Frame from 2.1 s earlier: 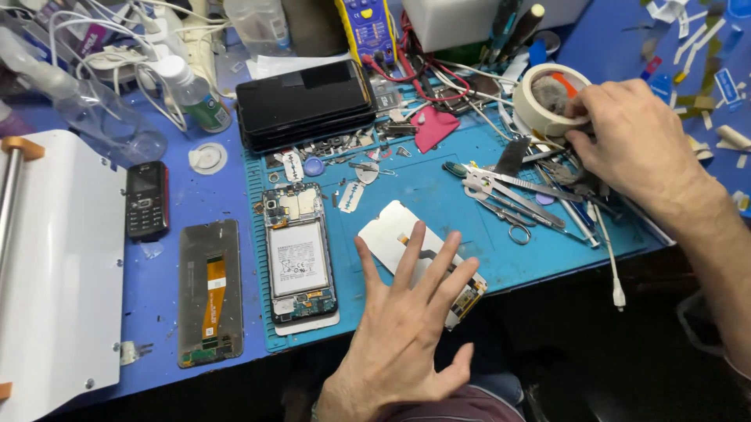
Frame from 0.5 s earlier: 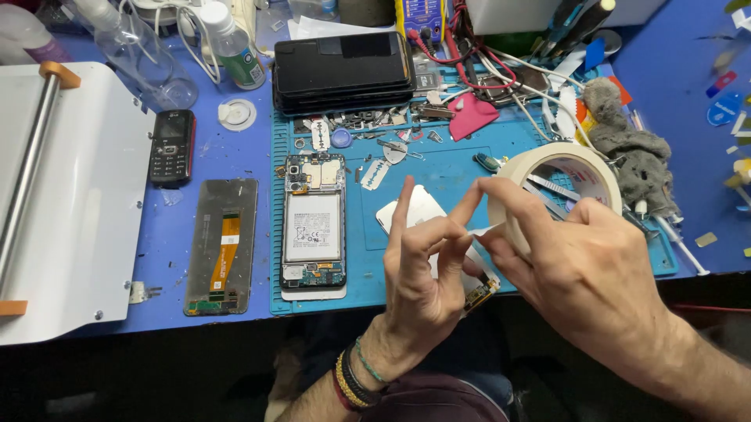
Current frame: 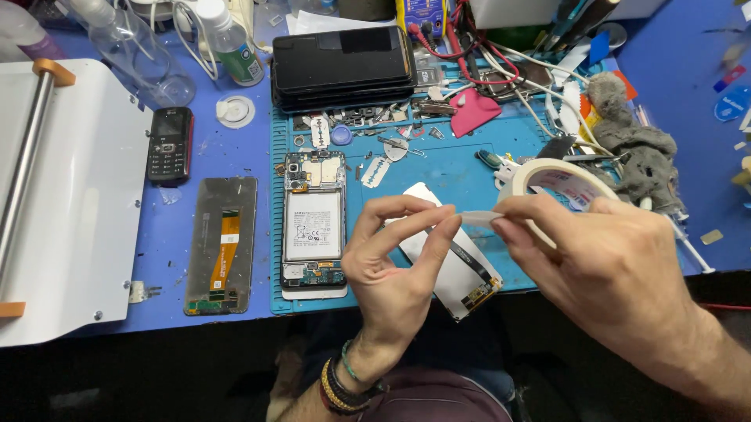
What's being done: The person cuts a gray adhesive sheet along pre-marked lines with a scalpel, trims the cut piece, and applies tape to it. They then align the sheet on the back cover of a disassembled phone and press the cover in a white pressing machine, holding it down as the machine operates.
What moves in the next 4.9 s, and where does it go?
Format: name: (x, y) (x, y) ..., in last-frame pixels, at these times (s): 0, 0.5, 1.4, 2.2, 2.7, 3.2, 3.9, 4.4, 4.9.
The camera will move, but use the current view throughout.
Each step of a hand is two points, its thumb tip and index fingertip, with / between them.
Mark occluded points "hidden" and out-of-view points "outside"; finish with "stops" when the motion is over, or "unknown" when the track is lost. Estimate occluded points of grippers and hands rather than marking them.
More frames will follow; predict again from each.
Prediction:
roll of masking tape: (561, 209) (562, 216) outside hidden hidden hidden hidden hidden hidden
phone screen panel with black flex cable: (452, 258) (452, 258) (452, 258) (452, 258) (452, 258) (452, 258) (435, 246) (437, 248) (441, 251)
small piece of masking tape: (478, 218) hidden hidden (413, 265) (487, 269) (551, 272) (521, 240) (449, 255) (448, 243)
left hand: (451, 222)/(428, 192) (497, 239)/(487, 219) (460, 264)/(458, 257) (419, 275)/(413, 239) (482, 336)/(490, 301) (412, 259)/(396, 205) (498, 330)/(460, 269) (495, 337)/(514, 305) (473, 319)/(443, 260)
right hand: (502, 237)/(503, 214) (510, 257)/(511, 228) outside unknown

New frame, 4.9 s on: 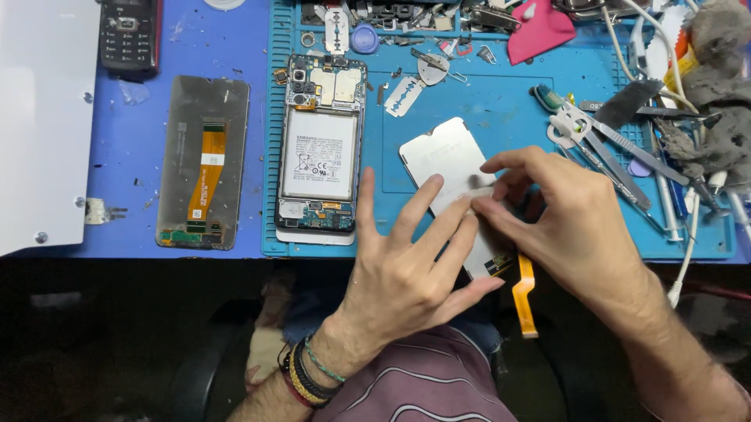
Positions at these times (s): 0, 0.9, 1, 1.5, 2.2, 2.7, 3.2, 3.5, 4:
phone screen panel with black flex cable: (460, 195) (448, 189) (447, 194) (448, 199) (445, 196) stops
left hand: (495, 282)/(470, 212) (498, 283)/(482, 196) (503, 293)/(486, 195) (523, 314)/(483, 172) (503, 292)/(483, 200) (508, 299)/(484, 199) (504, 300)/(483, 193) (504, 303)/(486, 195) (483, 275)/(481, 189)
right hand: (483, 204)/(492, 168) (529, 227)/(527, 200) (529, 231)/(529, 203) (529, 240)/(531, 210) outside outside outside/(590, 383) outside/(607, 391) outside/(585, 393)

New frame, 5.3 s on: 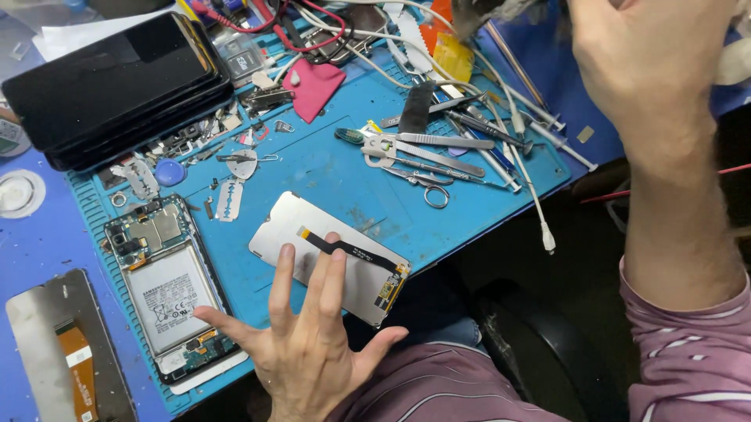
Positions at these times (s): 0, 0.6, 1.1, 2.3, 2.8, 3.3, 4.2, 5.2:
phone screen panel with black flex cable: (330, 258) (336, 268) (333, 270) (314, 264) (305, 263) (301, 257) (302, 259) (291, 264)
gray cleaning rag: (505, 9) (476, 34) stops
orange striped pen: (514, 64) hidden hidden (456, 160) (391, 182) (372, 186) (377, 190) (384, 169)
left hand: (411, 330)/(335, 251) (415, 334)/(325, 261) (415, 338)/(326, 259) (408, 357)/(392, 284) (373, 319)/(381, 297) (362, 314)/(371, 294) (365, 313)/(371, 296) (352, 309)/(350, 277)
right hand: outside/(586, 18) (533, 59)/(531, 51) (525, 69)/(531, 74) (449, 134)/(444, 121) (351, 228)/(355, 202) (337, 242)/(336, 230) (338, 241)/(341, 230) (346, 230)/(349, 215)

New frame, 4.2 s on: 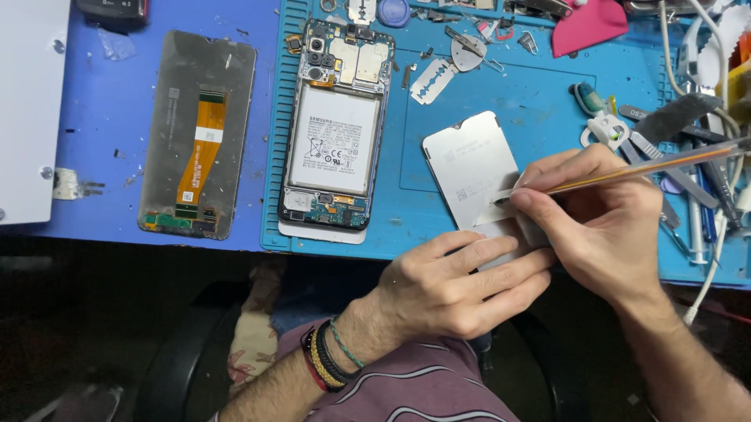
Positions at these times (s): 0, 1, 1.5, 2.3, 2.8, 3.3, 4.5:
phone screen panel with black flex cable: (481, 185) (489, 188) (508, 211) (523, 221) (535, 226) (584, 193) (568, 166)
small piece of masking tape: (495, 207) hidden hidden hidden hidden (564, 189) hidden
orange striped pen: (622, 173) (648, 155) (646, 147) outside outside stops
left hand: (515, 284)/(540, 274) (522, 276)/(556, 249) (495, 284)/(504, 231) (501, 286)/(523, 242) (510, 290)/(535, 268) (555, 326)/(589, 290) (538, 165)/(569, 180)
right hand: (523, 193)/(541, 185) (542, 188)/(562, 176) (546, 181)/(565, 160) outside (594, 247)/(610, 210) (638, 215)/(661, 156) (592, 189)/(594, 158)

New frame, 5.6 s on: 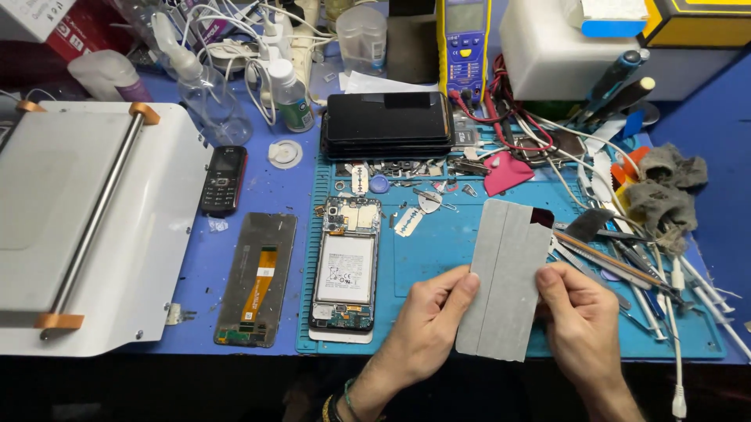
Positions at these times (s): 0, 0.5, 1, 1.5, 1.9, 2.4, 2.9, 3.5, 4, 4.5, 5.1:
phone screen panel with black flex cable: (505, 279) (521, 264) (568, 252) (555, 244) (547, 247) (538, 247) (533, 252) (587, 261) (599, 267) (554, 225) (533, 227)
small piece of masking tape: hidden hidden (538, 266) (538, 256) (531, 260) (526, 258) hidden hidden hidden (544, 242) (535, 241)
left hand: (474, 278)/(500, 284) (494, 295)/(505, 274) (495, 301)/(517, 259) (522, 310)/(480, 234) (512, 310)/(492, 244) (509, 306)/(490, 244) (483, 292)/(484, 260) (500, 311)/(513, 292) (534, 346)/(534, 346) (486, 296)/(463, 275) (492, 314)/(450, 250)
right hand: (542, 273)/(527, 280) (554, 265)/(541, 259) (548, 296)/(550, 220) (584, 253)/(532, 223) (575, 254)/(539, 222) (571, 250)/(530, 226) (549, 258)/(532, 210) (590, 269)/(562, 215) (621, 284)/(554, 205) (557, 276)/(570, 214) (543, 270)/(562, 242)

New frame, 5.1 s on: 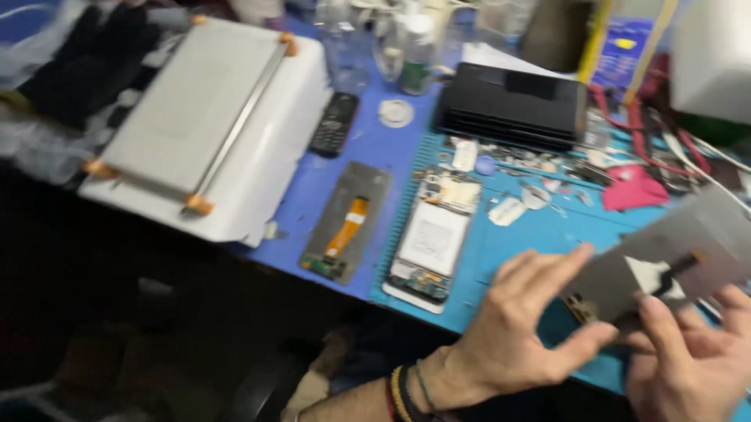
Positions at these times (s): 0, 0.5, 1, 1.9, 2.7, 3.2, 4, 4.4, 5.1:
phone screen panel with black flex cable: (663, 260) (609, 300) (567, 337) stops
small piece of masking tape: (651, 277) (615, 295) (573, 344) hidden hidden hidden hidden hidden hidden
gray cleaning rag: outside outside outside (735, 384) (391, 270) (425, 289) (348, 46) (258, 47) (220, 47)
left hand: (599, 331)/(575, 251) (586, 363)/(561, 279) (540, 387)/(551, 385) (580, 393)/(570, 251) (202, 386)/(266, 242) (319, 267)/(338, 272) (175, 175)/(148, 136) (210, 166)/(94, 88) (210, 164)/(32, 63)
right hand: (651, 309)/(686, 287) (603, 280)/(600, 257) (593, 329)/(593, 300) outside (369, 361)/(359, 292) (414, 329)/(411, 276) (298, 71)/(278, 51) (249, 36)/(230, 36) (219, 23)/(200, 32)

